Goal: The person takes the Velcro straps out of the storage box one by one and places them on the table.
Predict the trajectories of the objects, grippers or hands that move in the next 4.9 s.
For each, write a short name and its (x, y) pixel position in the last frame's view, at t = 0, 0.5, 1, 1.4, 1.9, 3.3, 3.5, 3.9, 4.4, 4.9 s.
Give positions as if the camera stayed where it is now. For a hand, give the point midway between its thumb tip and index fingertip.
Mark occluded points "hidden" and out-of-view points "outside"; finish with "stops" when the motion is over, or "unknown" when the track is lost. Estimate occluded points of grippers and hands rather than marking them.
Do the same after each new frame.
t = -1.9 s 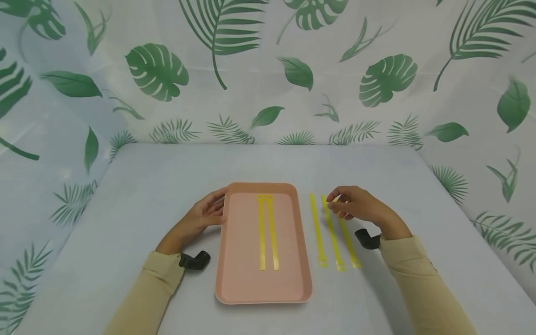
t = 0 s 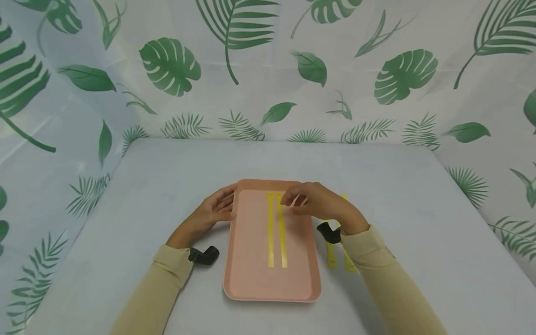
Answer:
yellow Velcro strap: (271, 229) (271, 229) (271, 229) (271, 229) (270, 229) (262, 205) (264, 201) (270, 194) (278, 195) (285, 195)
right hand: (297, 208) (285, 208) (278, 214) (277, 217) (281, 214) (278, 204) (280, 201) (283, 198) (287, 197) (294, 192)

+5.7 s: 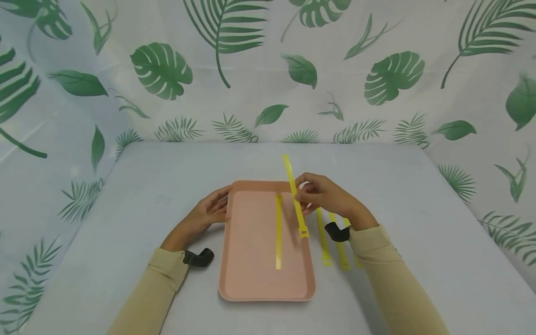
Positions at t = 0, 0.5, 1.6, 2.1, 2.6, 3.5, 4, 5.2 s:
yellow Velcro strap: (295, 195) (307, 198) (332, 210) (346, 213) (357, 220) (362, 229) (356, 224) (356, 224)
right hand: (304, 194) (316, 196) (340, 205) (353, 209) (363, 217) (371, 226) (362, 216) (320, 201)

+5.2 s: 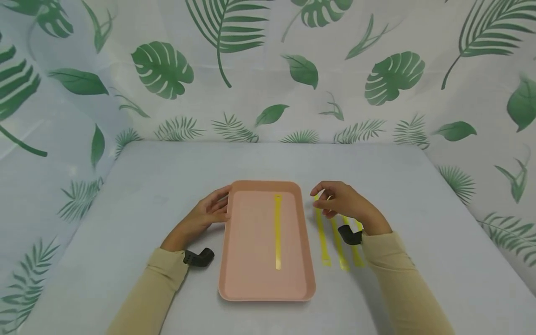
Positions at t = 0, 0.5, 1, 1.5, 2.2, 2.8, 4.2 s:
yellow Velcro strap: (278, 230) (278, 230) (278, 230) (278, 230) (278, 230) (274, 230) (272, 212)
right hand: (320, 201) (305, 199) (291, 204) (284, 209) (287, 215) (287, 215) (282, 210)

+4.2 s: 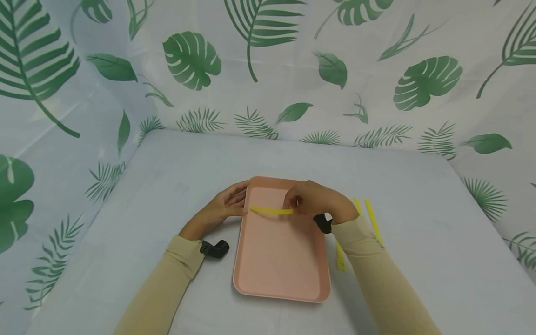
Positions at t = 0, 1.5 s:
yellow Velcro strap: (289, 211) (334, 193)
right hand: (301, 210) (343, 194)

